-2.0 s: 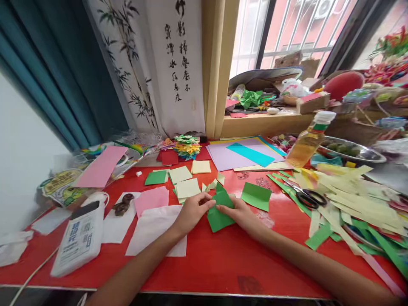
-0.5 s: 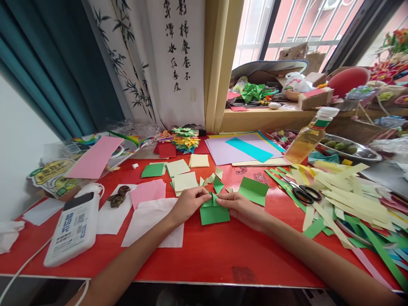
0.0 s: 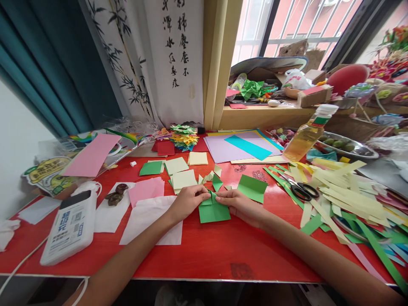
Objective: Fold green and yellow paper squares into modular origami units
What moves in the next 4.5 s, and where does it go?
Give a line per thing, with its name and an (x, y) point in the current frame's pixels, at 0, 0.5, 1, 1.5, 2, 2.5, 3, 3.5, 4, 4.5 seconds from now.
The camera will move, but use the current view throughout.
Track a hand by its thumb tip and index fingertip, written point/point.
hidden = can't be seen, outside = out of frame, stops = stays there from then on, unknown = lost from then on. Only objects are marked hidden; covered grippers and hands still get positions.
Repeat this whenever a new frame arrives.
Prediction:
green origami paper: (214, 209) (216, 213) (217, 214) (217, 216) (217, 216) (217, 207) (219, 187) (218, 180) (221, 185) (216, 186)
left hand: (211, 194)/(209, 200) (212, 195)/(213, 197) (212, 200)/(214, 197) (213, 201)/(214, 200) (213, 196)/(212, 199) (209, 190)/(208, 194) (206, 185)/(204, 187) (207, 188)/(204, 168) (213, 194)/(215, 186) (212, 191)/(210, 191)
right hand: (217, 198)/(207, 196) (216, 200)/(206, 198) (217, 196)/(211, 204) (215, 198)/(216, 210) (214, 197)/(223, 208) (219, 190)/(214, 200) (220, 190)/(216, 194) (220, 193)/(216, 178) (224, 186)/(218, 191) (222, 189)/(219, 197)

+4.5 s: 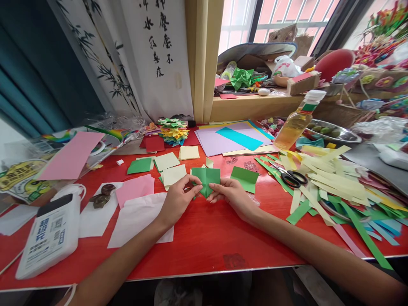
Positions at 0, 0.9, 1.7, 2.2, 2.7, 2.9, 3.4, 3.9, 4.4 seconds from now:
green origami paper: (206, 180) (208, 182) (210, 182) (212, 180) (208, 182) (210, 182) (206, 189) (209, 193) (207, 195)
left hand: (202, 185)/(200, 185) (204, 188)/(203, 190) (207, 192)/(204, 189) (210, 195)/(203, 190) (200, 184)/(194, 176) (200, 182)/(195, 175) (198, 180)/(200, 172) (198, 181)/(199, 174) (198, 181)/(200, 181)
right hand: (212, 183)/(210, 191) (209, 187)/(211, 195) (211, 187)/(216, 198) (212, 186)/(223, 195) (210, 186)/(219, 196) (210, 186)/(220, 198) (215, 184)/(208, 173) (217, 184)/(207, 180) (216, 187)/(204, 185)

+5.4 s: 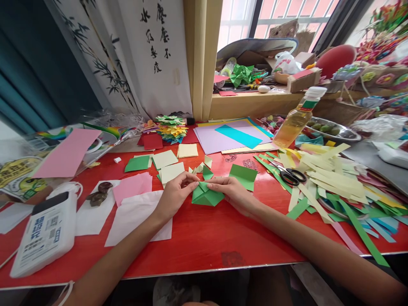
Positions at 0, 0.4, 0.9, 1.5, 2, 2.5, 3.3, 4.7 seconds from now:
green origami paper: (207, 195) (207, 195) (206, 197) (206, 200) (204, 173) (203, 175) (206, 179) (206, 182)
left hand: (199, 182)/(199, 182) (199, 182)/(201, 181) (199, 187)/(203, 184) (202, 189)/(204, 189) (198, 181)/(196, 179) (201, 186)/(202, 180) (205, 188)/(206, 185) (204, 188)/(205, 186)
right hand: (209, 185)/(200, 182) (209, 185)/(201, 183) (208, 187)/(201, 187) (207, 189)/(205, 193) (208, 183)/(206, 189) (209, 183)/(207, 186) (208, 186)/(209, 192) (207, 184)/(206, 190)

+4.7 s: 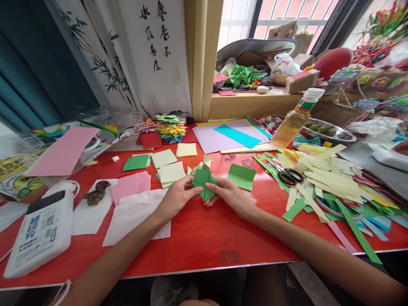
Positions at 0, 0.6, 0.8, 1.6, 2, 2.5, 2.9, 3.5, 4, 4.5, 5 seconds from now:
green origami paper: (205, 182) (203, 183) (202, 183) (199, 188) (202, 186) (203, 184) (202, 184) (206, 188) (207, 189) (204, 189) (208, 196)
left hand: (203, 188)/(204, 185) (204, 191)/(203, 185) (204, 191)/(203, 182) (202, 192)/(198, 172) (202, 188)/(199, 171) (198, 183)/(195, 172) (196, 179)/(195, 175) (198, 182)/(203, 175) (199, 181)/(201, 182) (198, 182)/(198, 179) (203, 188)/(202, 189)
right hand: (207, 184)/(205, 190) (206, 184)/(206, 192) (206, 183)/(205, 191) (203, 188)/(209, 193) (205, 187)/(205, 193) (205, 185)/(204, 190) (207, 183)/(206, 190) (211, 179)/(206, 175) (210, 179)/(207, 179) (209, 180)/(205, 181) (207, 184)/(209, 191)

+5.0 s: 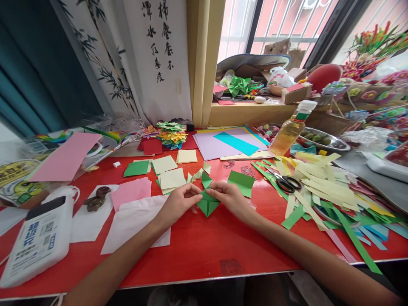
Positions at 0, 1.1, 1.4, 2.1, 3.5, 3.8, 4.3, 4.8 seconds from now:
green origami paper: (208, 202) (208, 202) (203, 191) (206, 192) (200, 191) (204, 202) (204, 195) (204, 192)
left hand: (203, 195)/(202, 195) (203, 194)/(204, 197) (197, 187)/(197, 189) (199, 190)/(202, 186) (196, 190)/(203, 183) (202, 194)/(203, 184) (201, 192)/(203, 188) (200, 192)/(202, 188)
right hand: (207, 190)/(210, 197) (208, 190)/(210, 198) (210, 187)/(206, 194) (214, 187)/(204, 183) (208, 191)/(206, 189) (204, 201)/(211, 208) (211, 187)/(210, 191) (211, 189)/(210, 186)

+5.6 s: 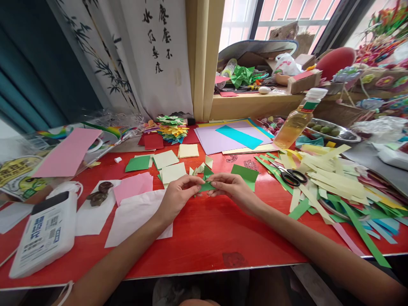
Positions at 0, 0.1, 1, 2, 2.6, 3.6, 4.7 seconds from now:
left hand: (202, 186)/(204, 184) (202, 185)/(205, 184) (205, 187)/(204, 186) (204, 190)/(200, 190) (205, 190)/(206, 183) (208, 194)/(215, 179) (204, 188)/(203, 195)
right hand: (213, 182)/(208, 181) (213, 182)/(207, 181) (211, 187)/(208, 186) (208, 185)/(208, 190) (210, 183)/(211, 189) (210, 187)/(208, 192) (206, 191)/(209, 203)

